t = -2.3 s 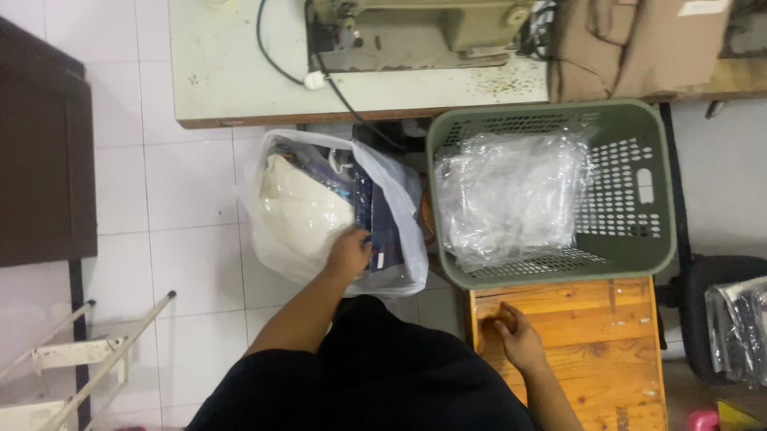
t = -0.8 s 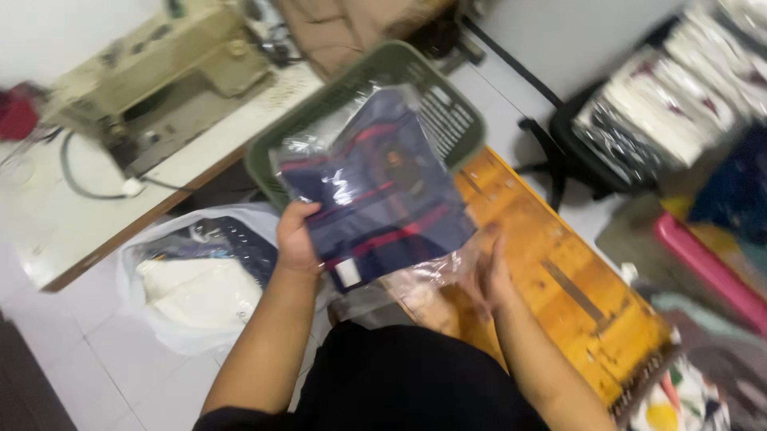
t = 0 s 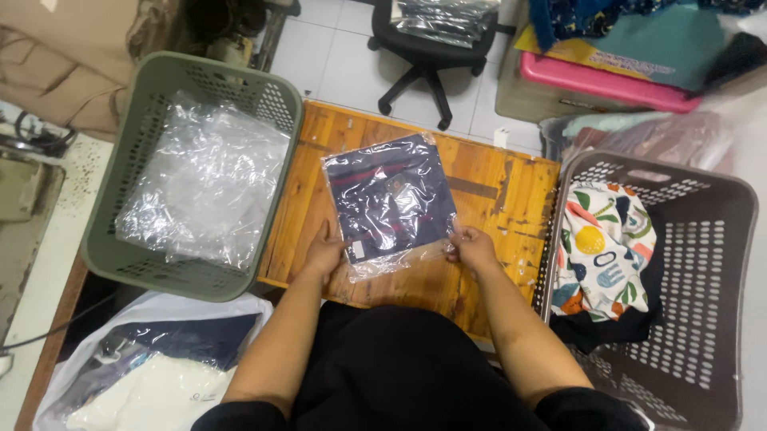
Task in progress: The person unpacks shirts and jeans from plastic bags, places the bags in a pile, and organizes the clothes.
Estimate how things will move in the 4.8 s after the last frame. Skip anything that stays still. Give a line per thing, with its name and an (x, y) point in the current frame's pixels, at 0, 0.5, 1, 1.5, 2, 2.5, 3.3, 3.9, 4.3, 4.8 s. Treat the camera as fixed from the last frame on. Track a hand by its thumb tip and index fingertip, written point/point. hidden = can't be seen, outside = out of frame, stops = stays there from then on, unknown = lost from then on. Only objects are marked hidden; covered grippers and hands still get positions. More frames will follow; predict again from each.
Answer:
navy and red plaid shirt: (389, 200) (392, 209) (389, 209) (389, 205) (416, 212) (422, 235) (411, 235) stops
clear plastic shirt bag: (391, 207) (393, 217) (389, 216) (389, 211) (417, 208) (420, 224) (410, 227) stops
left hand: (351, 242)/(324, 223) (343, 257)/(326, 230) (350, 256)/(331, 224) (356, 238)/(359, 232) (324, 187)/(352, 198) (368, 197)/(353, 181) (386, 218)/(404, 211) (391, 215)/(397, 218) (366, 201)/(369, 204) (390, 223)/(397, 227)
right hand: (449, 236)/(453, 231) (442, 259)/(448, 255) (444, 253)/(449, 245) (450, 249)/(455, 230) (482, 186)/(484, 188) (474, 159)/(485, 155) (431, 252)/(426, 217) stops

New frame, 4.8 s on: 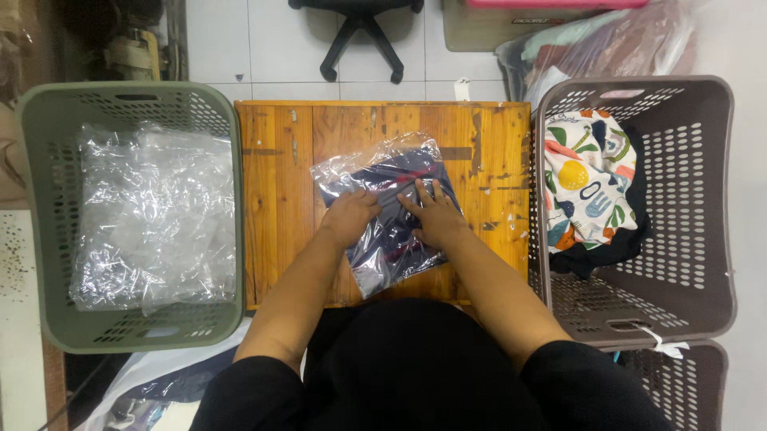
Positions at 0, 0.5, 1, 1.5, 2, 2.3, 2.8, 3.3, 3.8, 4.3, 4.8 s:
navy and red plaid shirt: (392, 219) (391, 213) (391, 216) (394, 216) (398, 220) (397, 221) (344, 219) (346, 214) (346, 214) (346, 214) (360, 209)
clear plastic shirt bag: (389, 212) (387, 211) (376, 220) (389, 216) (394, 221) (395, 222) (465, 185) (531, 38) (306, 176) (139, 225) (153, 225)
left hand: (368, 214)/(377, 215) (328, 231)/(331, 231) (285, 250)/(283, 242) (326, 240)/(327, 242) (335, 237)/(337, 227) (353, 234)/(348, 233) (300, 235)/(298, 238) (360, 196)/(364, 171) (235, 179)/(245, 172) (91, 258)/(95, 249) (105, 285)/(110, 281)
right hand: (414, 234)/(400, 198) (415, 228)/(402, 192) (415, 232)/(402, 190) (444, 201)/(456, 188) (450, 209)/(453, 204) (454, 211)/(458, 205) (556, 162)/(550, 158) (447, 118)/(441, 119) (301, 264)/(283, 225) (316, 244)/(318, 214) (397, 215)/(421, 197)

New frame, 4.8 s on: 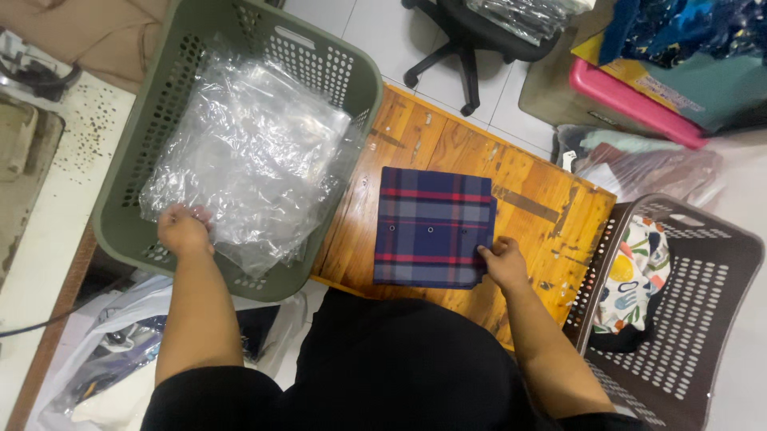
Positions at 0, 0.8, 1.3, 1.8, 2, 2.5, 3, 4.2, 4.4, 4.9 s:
navy and red plaid shirt: (434, 227) (453, 229) (467, 195) (454, 191) (454, 191) (501, 181) (490, 213) (447, 225) (432, 223) (455, 232)
left hand: (176, 207)/(181, 204) (313, 218)/(301, 204) (452, 206)/(437, 212) (436, 238)/(424, 229) (447, 232)/(435, 225) (441, 249)/(433, 234) (390, 226)/(377, 210) (336, 190)/(321, 189) (268, 212)/(264, 211) (458, 256)/(444, 229)
right hand: (478, 249)/(500, 241) (497, 238)/(501, 236) (455, 268)/(454, 251) (449, 277)/(461, 237) (459, 254)/(459, 239) (614, 187)/(608, 189) (599, 253)/(594, 259) (535, 271)/(539, 266) (540, 266)/(545, 265) (529, 276)/(529, 264)

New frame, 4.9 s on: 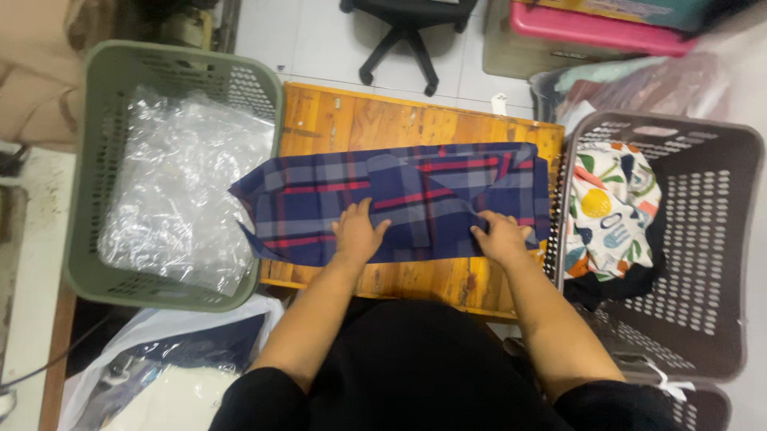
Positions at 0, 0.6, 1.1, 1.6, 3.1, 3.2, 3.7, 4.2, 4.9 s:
navy and red plaid shirt: (395, 204) (401, 201) (401, 207) (406, 192) (389, 166) (388, 173) (388, 153) (405, 74) (399, 184)
left hand: (387, 224)/(369, 200) (484, 274)/(485, 251) (447, 228)/(444, 201) (310, 94)/(308, 91) (262, 186)/(232, 187) (270, 207)/(252, 218) (240, 149)/(244, 148) (123, 36)/(143, 22) (294, 219)/(291, 229)
right hand: (477, 229)/(479, 218) (456, 264)/(459, 240) (486, 313)/(473, 298) (514, 260)/(512, 257) (516, 195)/(525, 173) (449, 227)/(441, 210) (463, 182)/(460, 173) (719, 81)/(688, 71) (495, 242)/(502, 243)

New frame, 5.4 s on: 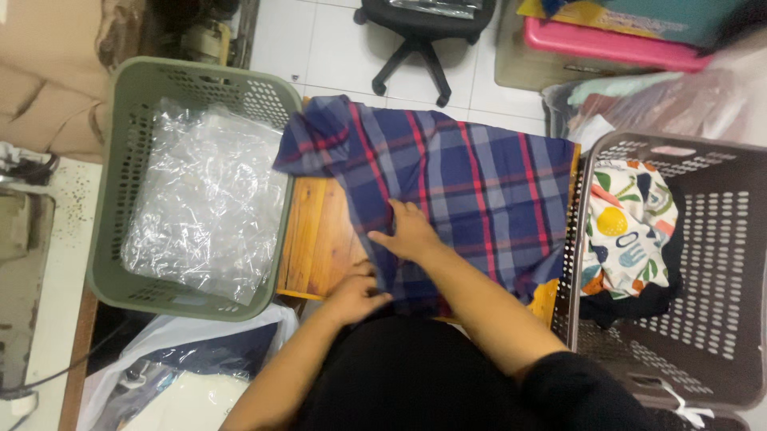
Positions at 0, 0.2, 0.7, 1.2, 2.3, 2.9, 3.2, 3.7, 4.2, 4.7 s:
navy and red plaid shirt: (443, 201) (448, 201) (437, 196) (461, 204) (402, 208) (395, 196) (382, 169) (401, 173) (422, 160) (420, 163)
left hand: (402, 290)/(389, 288) (404, 311)/(396, 302) (362, 206)/(358, 206) (395, 259)/(402, 244) (288, 164)/(264, 156) (272, 200)/(265, 198) (213, 177)/(204, 174) (311, 196)/(276, 176) (289, 194)/(288, 197) (293, 216)/(287, 209)
right hand: (374, 235)/(391, 202) (390, 231)/(393, 218) (414, 285)/(411, 276) (399, 224)/(402, 210) (419, 247)/(453, 253) (495, 212)/(492, 206) (557, 144)/(574, 131) (503, 236)/(515, 234) (559, 158)/(616, 145) (497, 198)/(493, 214)

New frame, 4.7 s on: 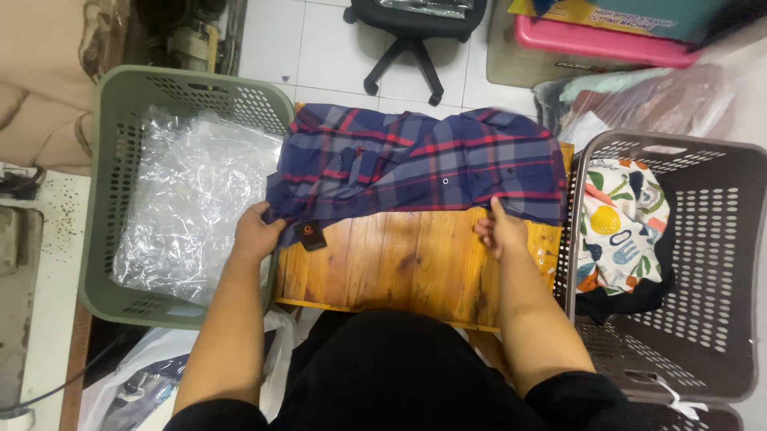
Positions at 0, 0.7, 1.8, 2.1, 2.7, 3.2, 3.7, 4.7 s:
navy and red plaid shirt: (413, 165) (405, 192) (405, 201) (405, 217) (393, 218) (394, 212) (401, 219) (390, 213)
left hand: (287, 222)/(280, 216) (270, 239)/(266, 225) (356, 267)/(357, 264) (339, 255)/(332, 255) (286, 241)/(289, 225) (308, 254)/(307, 229) (310, 243)/(297, 233) (348, 287)/(342, 260)
right hand: (492, 199)/(487, 215) (564, 185)/(574, 187) (441, 243)/(438, 236) (436, 266)/(444, 260) (398, 244)/(390, 223) (402, 250)/(389, 223) (403, 250)/(407, 231) (448, 235)/(450, 230)

